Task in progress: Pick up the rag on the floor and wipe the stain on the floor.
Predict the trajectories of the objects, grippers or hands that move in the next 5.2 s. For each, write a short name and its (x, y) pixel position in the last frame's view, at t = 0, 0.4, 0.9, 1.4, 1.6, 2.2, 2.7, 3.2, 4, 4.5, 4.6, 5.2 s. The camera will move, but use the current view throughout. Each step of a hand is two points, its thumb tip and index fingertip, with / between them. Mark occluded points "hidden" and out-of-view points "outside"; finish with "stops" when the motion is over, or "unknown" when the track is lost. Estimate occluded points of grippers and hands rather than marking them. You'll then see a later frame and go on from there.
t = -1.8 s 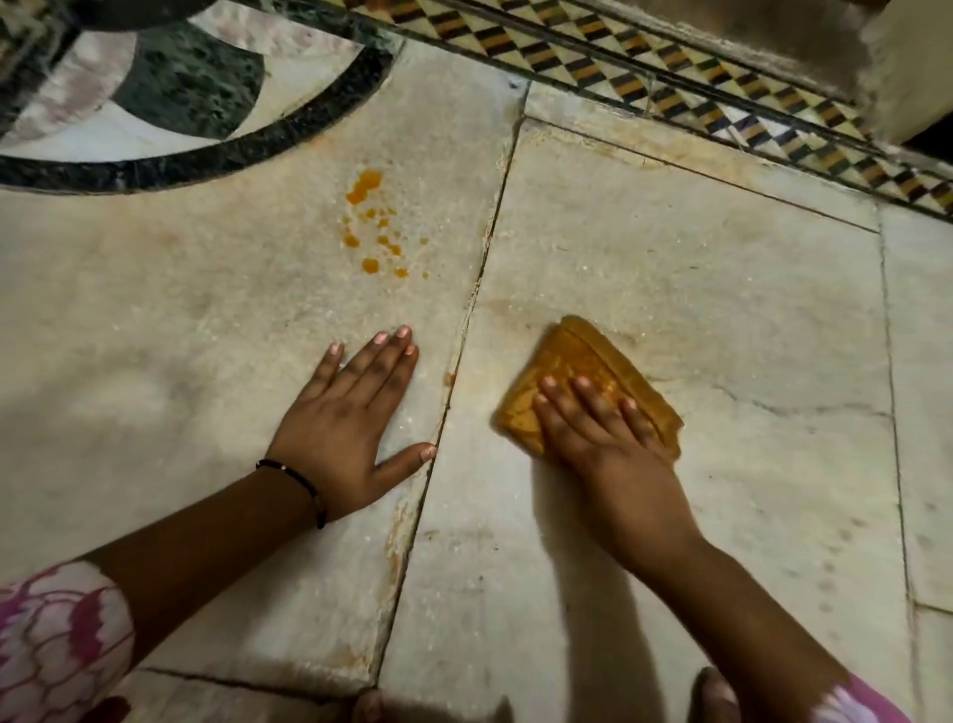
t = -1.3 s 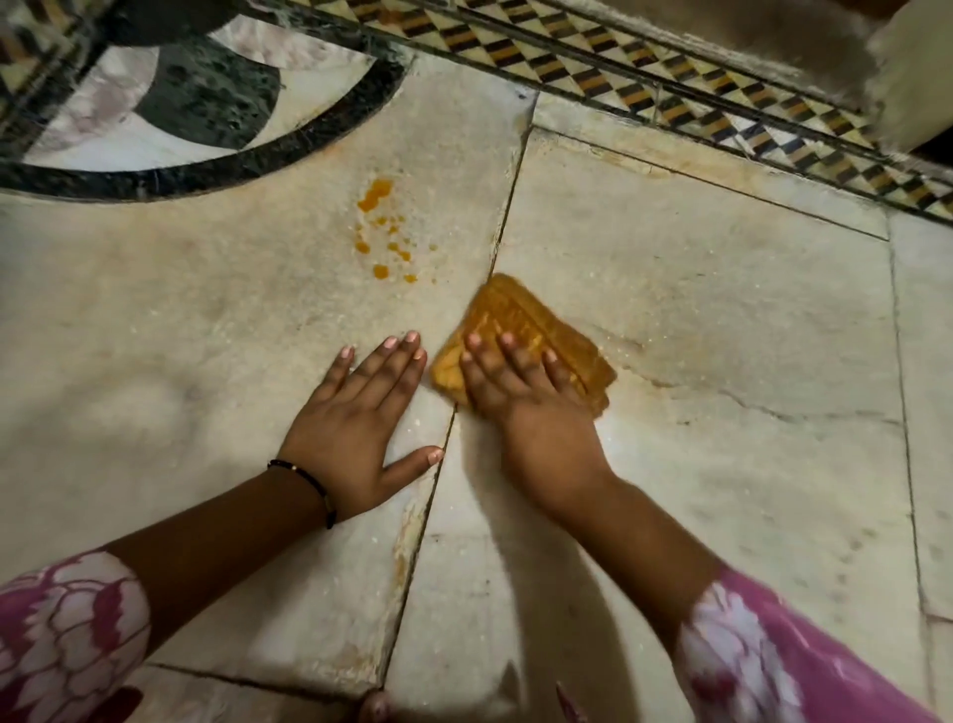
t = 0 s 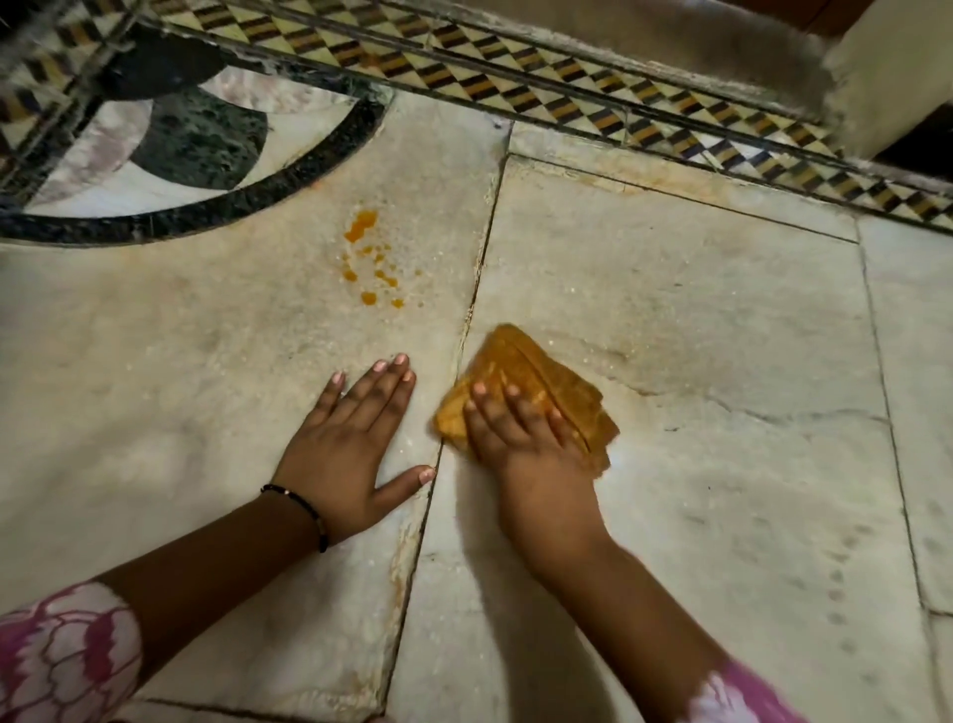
mustard-brown patterned rag: (524, 400) (618, 346) (627, 375) (539, 350) (475, 247) (414, 256) (478, 208) (466, 211) (434, 223) (537, 259) (515, 222) (492, 236)
left hand: (430, 460)/(406, 376) (431, 458)/(406, 377) (417, 441)/(384, 348) (346, 410)/(272, 293) (345, 413)/(277, 297) (348, 411)/(277, 299) (349, 410)/(278, 305) (349, 410)/(277, 307) (348, 409)/(275, 295) (348, 407)/(275, 300) (345, 409)/(274, 299) (346, 408)/(274, 310)
right hand: (502, 463)/(467, 406) (582, 362)/(573, 304) (597, 398)/(581, 334) (530, 406)/(495, 370) (447, 274)/(421, 226) (381, 292)/(358, 241) (457, 236)/(426, 194) (475, 249)/(424, 212) (408, 253)/(377, 208) (509, 303)/(488, 249) (484, 255)/(464, 202) (460, 265)/(440, 218)

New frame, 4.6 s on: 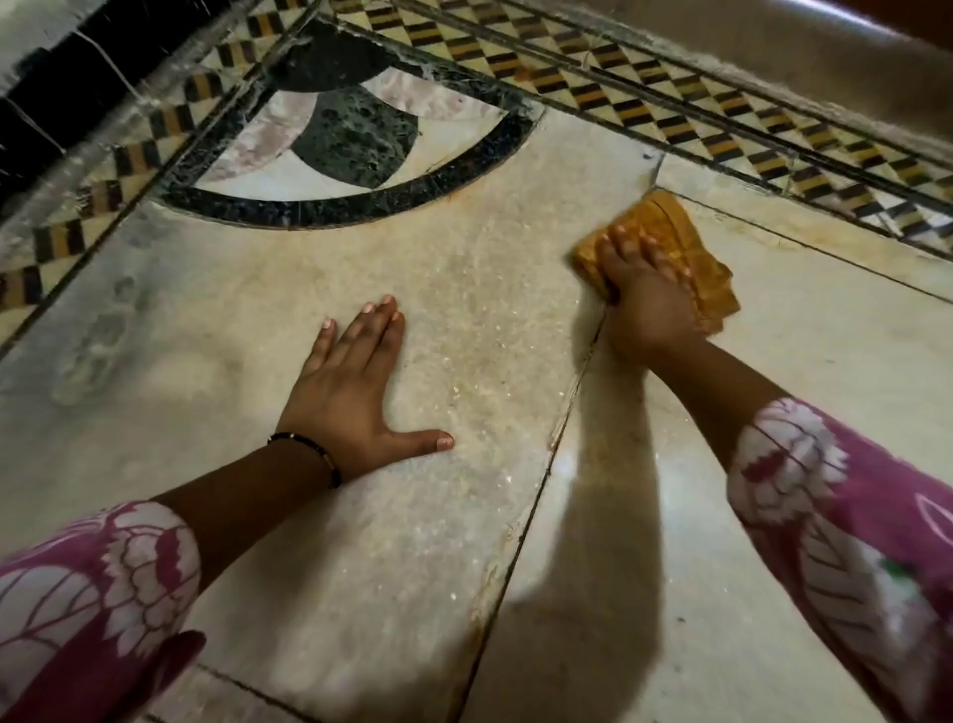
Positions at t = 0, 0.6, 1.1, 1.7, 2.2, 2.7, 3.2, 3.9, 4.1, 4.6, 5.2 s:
mustard-brown patterned rag: (655, 264) (630, 276) (592, 342) (566, 301) (482, 353) (544, 361) (573, 314) (422, 294) (518, 314) (450, 366) (615, 444)
left hand: (455, 432)/(400, 305) (455, 431)/(397, 315) (454, 433)/(384, 303) (449, 420)/(371, 293) (448, 421)/(363, 292) (448, 419)/(383, 296) (450, 417)/(388, 295) (379, 416)/(308, 319) (389, 429)/(312, 318) (391, 436)/(307, 315) (392, 434)/(335, 322)
right hand: (614, 292)/(602, 234) (588, 300)/(576, 247) (566, 393)/(535, 350) (549, 353)/(511, 325) (481, 424)/(435, 395) (522, 428)/(481, 384) (536, 359)/(498, 312) (391, 332)/(344, 299) (491, 351)/(446, 323) (456, 436)/(389, 415) (605, 504)/(546, 462)

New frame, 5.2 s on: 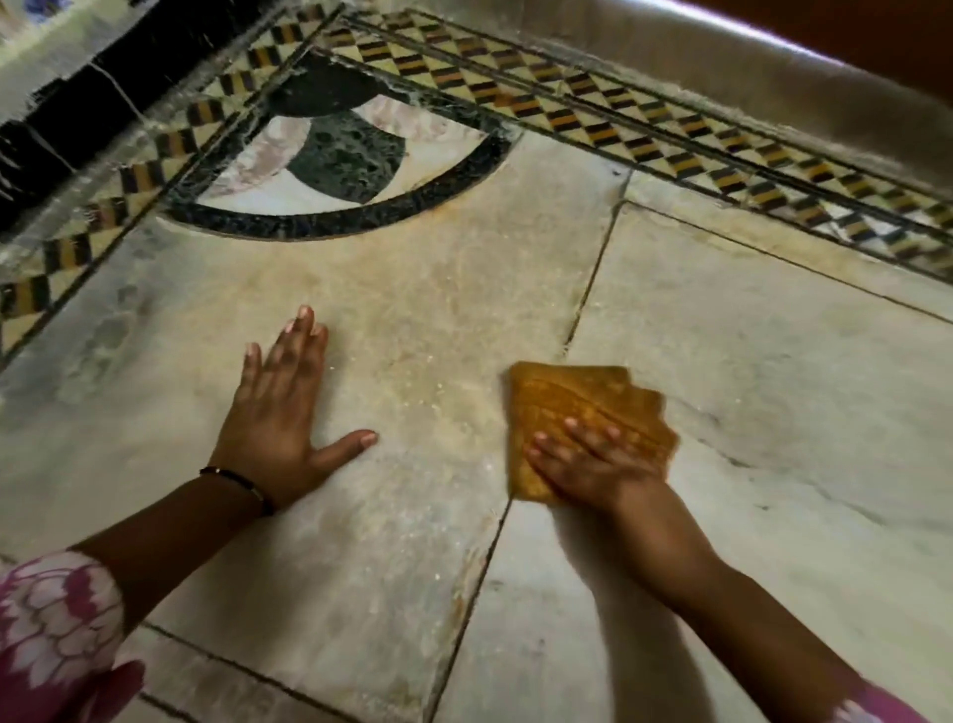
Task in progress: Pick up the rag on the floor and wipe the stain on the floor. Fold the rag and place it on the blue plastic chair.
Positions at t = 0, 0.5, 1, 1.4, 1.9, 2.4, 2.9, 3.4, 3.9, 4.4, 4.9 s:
mustard-brown patterned rag: (585, 429) (596, 411) (625, 266) (746, 395) hidden hidden hidden hidden hidden hidden hidden
left hand: (378, 424)/(324, 323) (544, 472)/(533, 339) (553, 407)/(518, 287) (544, 422)/(498, 319) unknown
right hand: (577, 485)/(522, 449) (568, 472)/(530, 420) (574, 292)/(576, 246) (733, 439)/(703, 381) unknown

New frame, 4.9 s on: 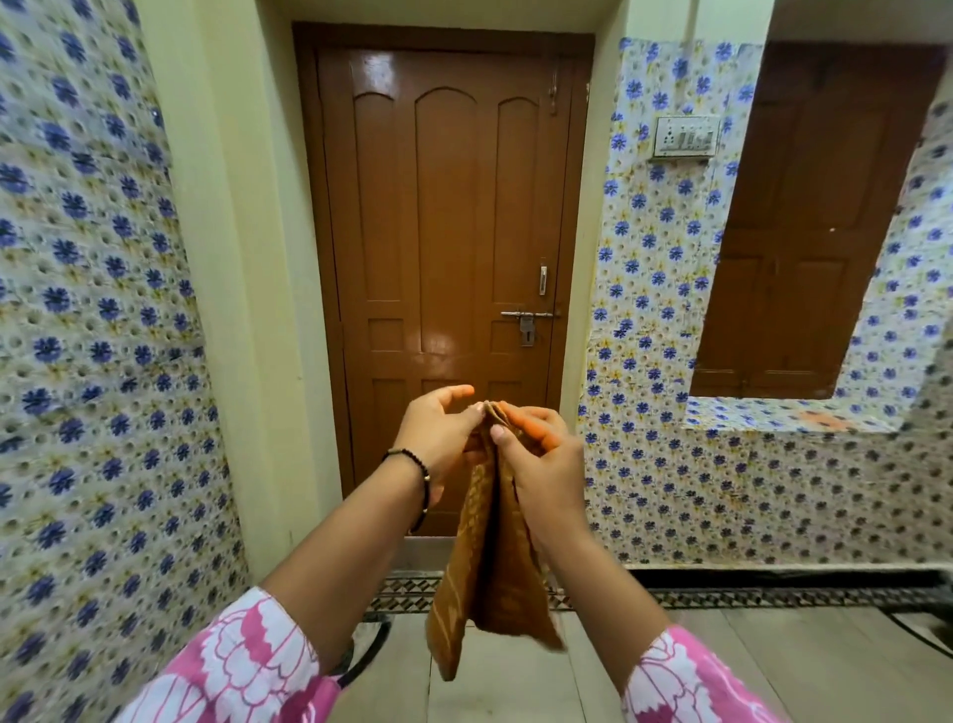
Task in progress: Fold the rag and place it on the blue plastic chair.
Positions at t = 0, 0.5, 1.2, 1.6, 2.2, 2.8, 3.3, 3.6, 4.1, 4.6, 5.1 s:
mustard-brown patterned rag: (491, 544) (477, 505) (510, 494) (539, 472) (516, 503) (520, 540) (520, 569) (530, 466) (513, 507) (502, 513) (608, 662)
left hand: (479, 403)/(472, 386) (462, 395)/(467, 367) (518, 451)/(515, 450) (504, 423)/(509, 411) (463, 441)/(479, 431) (454, 449)/(477, 476) (488, 515)/(472, 477) (479, 461)/(454, 399) (481, 438)/(463, 390) (438, 441)/(483, 458) (577, 653)/(580, 605)
right hand: (497, 426)/(499, 404) (535, 426)/(547, 396) (529, 330)/(539, 330) (587, 338)/(583, 346) (549, 458)/(539, 461) (543, 476)/(527, 481) (544, 515)/(540, 514) (569, 476)/(566, 455) (581, 461)/(526, 469) (530, 500)/(527, 488) (642, 664)/(662, 605)

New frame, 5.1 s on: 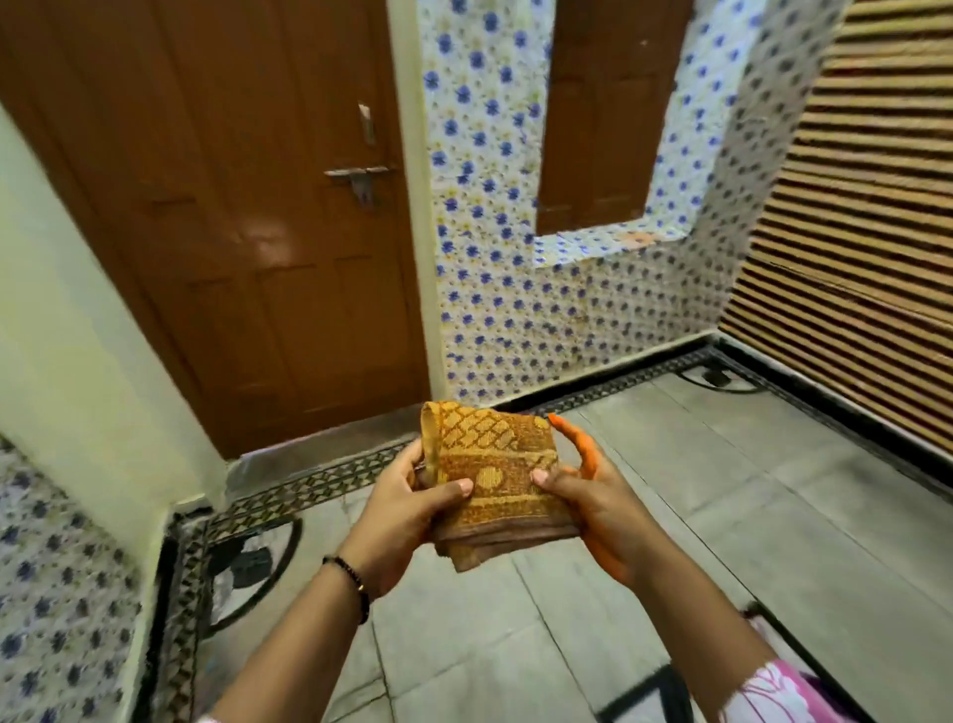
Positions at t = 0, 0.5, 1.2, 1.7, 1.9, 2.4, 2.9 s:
mustard-brown patterned rag: (496, 482) (890, 521) outside outside outside outside outside
left hand: (468, 484)/(463, 445) (843, 514)/(850, 474) outside outside outside outside outside
right hand: (524, 472)/(533, 419) (942, 552)/(945, 482) outside outside outside outside outside

